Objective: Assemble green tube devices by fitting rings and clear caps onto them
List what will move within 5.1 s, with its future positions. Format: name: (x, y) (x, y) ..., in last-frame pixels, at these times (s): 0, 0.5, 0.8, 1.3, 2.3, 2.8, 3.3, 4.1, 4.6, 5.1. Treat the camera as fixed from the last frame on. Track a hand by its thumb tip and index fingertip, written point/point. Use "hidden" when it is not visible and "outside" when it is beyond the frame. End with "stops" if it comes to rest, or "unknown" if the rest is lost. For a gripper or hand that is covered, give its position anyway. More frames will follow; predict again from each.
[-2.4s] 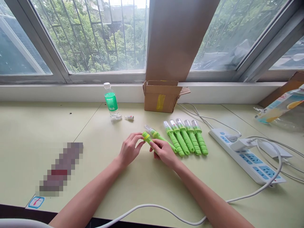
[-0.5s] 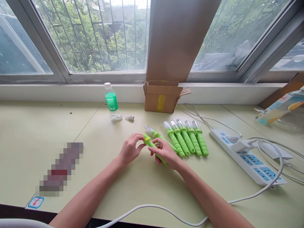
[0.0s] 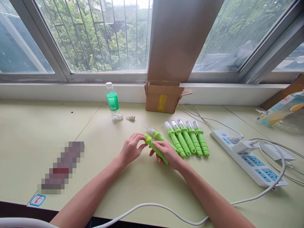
left hand: (146, 144)/(147, 141) (145, 143)/(145, 140) (146, 144)/(146, 142) (146, 144)/(145, 142) (139, 135)/(139, 135) (139, 135)/(139, 135) (139, 134)/(139, 134) (139, 135)/(139, 135) (137, 132)/(138, 131) (138, 133)/(137, 136)

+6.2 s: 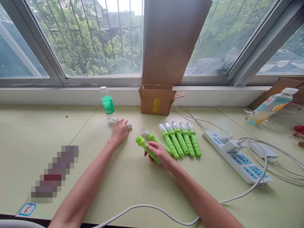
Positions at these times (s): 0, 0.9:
clear plastic cap: (128, 126) (130, 135)
left hand: (128, 129)/(129, 123) (134, 132)/(132, 135)

